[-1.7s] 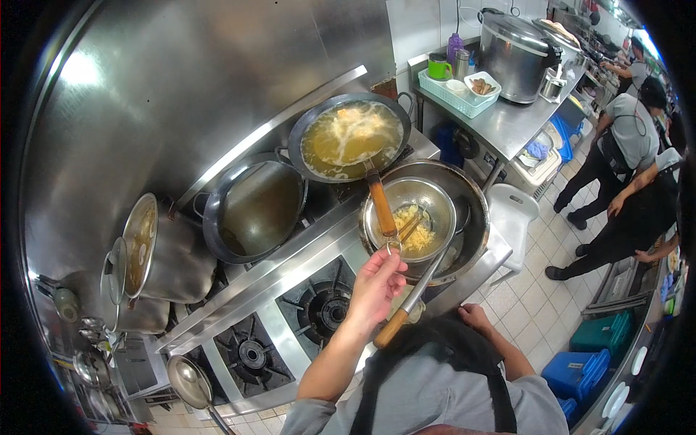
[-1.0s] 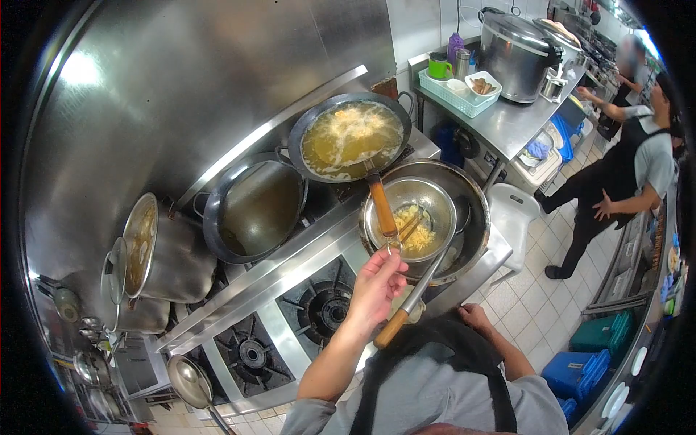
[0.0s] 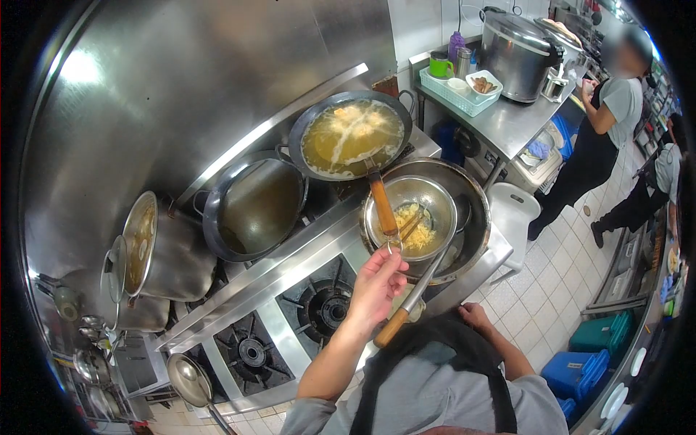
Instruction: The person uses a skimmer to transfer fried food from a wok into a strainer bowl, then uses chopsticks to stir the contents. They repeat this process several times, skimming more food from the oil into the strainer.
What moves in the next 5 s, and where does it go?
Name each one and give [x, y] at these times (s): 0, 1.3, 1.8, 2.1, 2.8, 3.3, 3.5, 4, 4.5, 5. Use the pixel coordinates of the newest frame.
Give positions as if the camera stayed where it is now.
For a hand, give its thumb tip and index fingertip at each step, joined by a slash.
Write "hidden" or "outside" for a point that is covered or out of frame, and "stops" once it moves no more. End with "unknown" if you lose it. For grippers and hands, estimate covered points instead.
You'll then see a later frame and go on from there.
left hand: [394, 256]/[397, 253] [391, 224]/[398, 219] [386, 214]/[388, 220] [387, 213]/[388, 218] [388, 224]/[387, 217] [387, 226]/[386, 217] [387, 227]/[386, 217] [385, 228]/[385, 219] [391, 224]/[392, 219] [392, 223]/[394, 219]

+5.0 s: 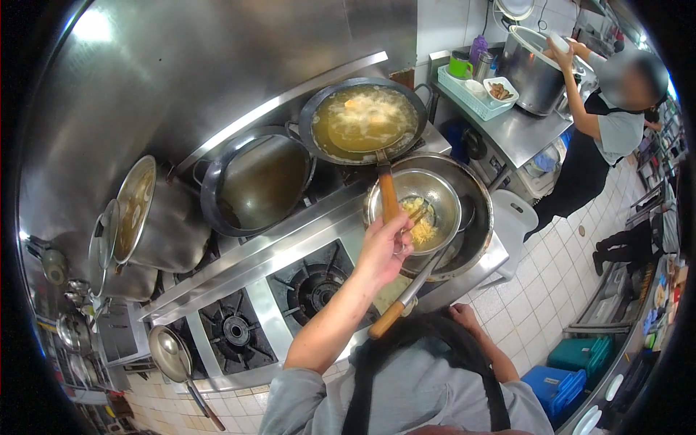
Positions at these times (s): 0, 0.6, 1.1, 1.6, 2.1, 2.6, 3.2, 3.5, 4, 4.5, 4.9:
mesh skimmer with wooden handle and hanging ring: [382, 160] [382, 159] [382, 160] [383, 162] [383, 162] [383, 162] [384, 163] [385, 161] [403, 152] [415, 140] [412, 136]
left hand: [402, 214]/[404, 209] [377, 201]/[399, 209] [389, 199]/[400, 203] [367, 241]/[377, 236] [341, 354]/[345, 360] [363, 384]/[364, 387] [361, 372]/[364, 367] [353, 371]/[356, 370] [349, 366]/[350, 365] stops
right hand: [450, 308]/[453, 312] [451, 308]/[453, 311] [451, 308]/[452, 312] [471, 305]/[468, 309] [514, 244]/[507, 243] [419, 209]/[406, 213] [385, 187]/[378, 195] [385, 187]/[381, 190] [415, 203]/[416, 200] [428, 208]/[424, 200] [431, 214]/[428, 195]

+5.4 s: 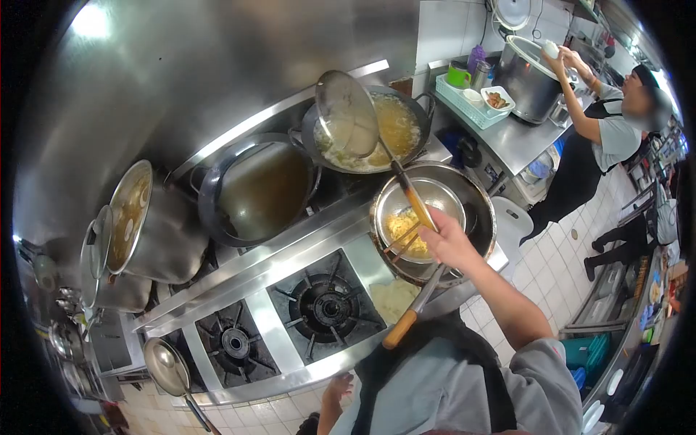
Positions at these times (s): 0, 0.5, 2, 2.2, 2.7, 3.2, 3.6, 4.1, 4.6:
mesh skimmer with wooden handle and hanging ring: [389, 156] [406, 159] [386, 164] [380, 163] [394, 168] [391, 165] stops
right hand: [423, 229]/[417, 204] [432, 225]/[430, 204] [406, 203]/[400, 200] [404, 201]/[395, 199] [409, 204]/[403, 201] [410, 206]/[403, 202] [413, 207]/[405, 203] [403, 208]/[396, 205] [402, 212]/[395, 206]

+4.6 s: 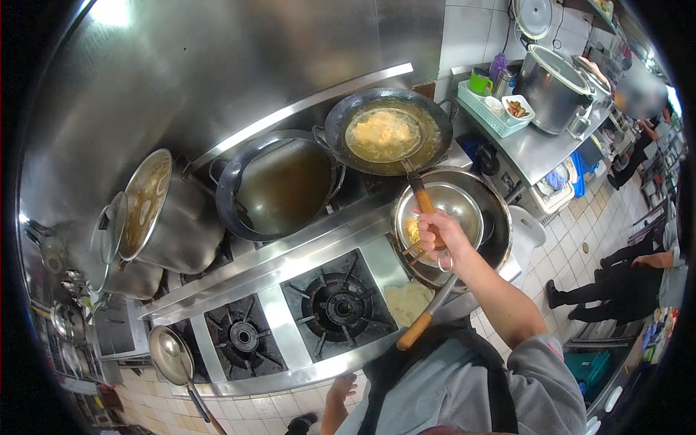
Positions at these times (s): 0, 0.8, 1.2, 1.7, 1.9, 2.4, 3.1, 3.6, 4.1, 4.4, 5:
mesh skimmer with wooden handle and hanging ring: [410, 171] [411, 172] [420, 170] [430, 165] [426, 164] [419, 164] [416, 165] [409, 169] stops
right hand: [425, 215]/[418, 210] [435, 213]/[426, 213] [445, 213]/[435, 211] [446, 213]/[439, 209] [441, 210]/[437, 205] [442, 216]/[433, 206] [439, 216]/[432, 208] [437, 222]/[427, 213] [439, 235]/[428, 223] [440, 226]/[424, 218] [445, 238]/[420, 242]

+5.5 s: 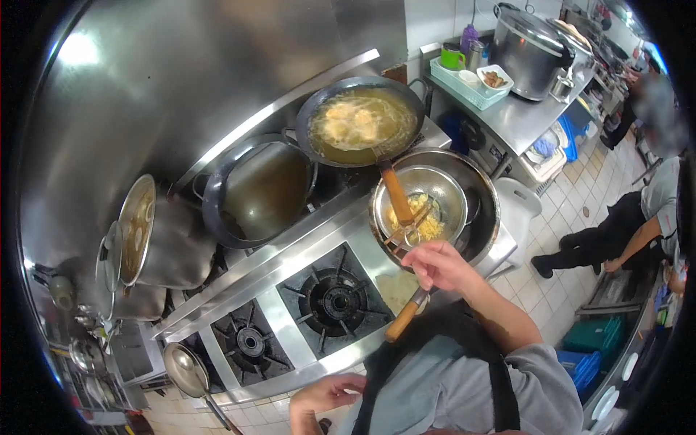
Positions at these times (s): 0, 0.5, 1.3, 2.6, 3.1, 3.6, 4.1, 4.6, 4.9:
left hand: [356, 397]/[367, 385] [357, 395]/[366, 380] [344, 371]/[353, 368] [389, 201]/[390, 205] [371, 209]/[370, 208] [362, 211]/[361, 208] [366, 206]/[367, 205] [383, 206]/[386, 203] [391, 207]/[392, 207]
right hand: [419, 253]/[407, 262] [426, 251]/[417, 261] [427, 249]/[419, 261] [434, 298]/[426, 298] [427, 302]/[422, 304] [427, 301]/[421, 303] stops

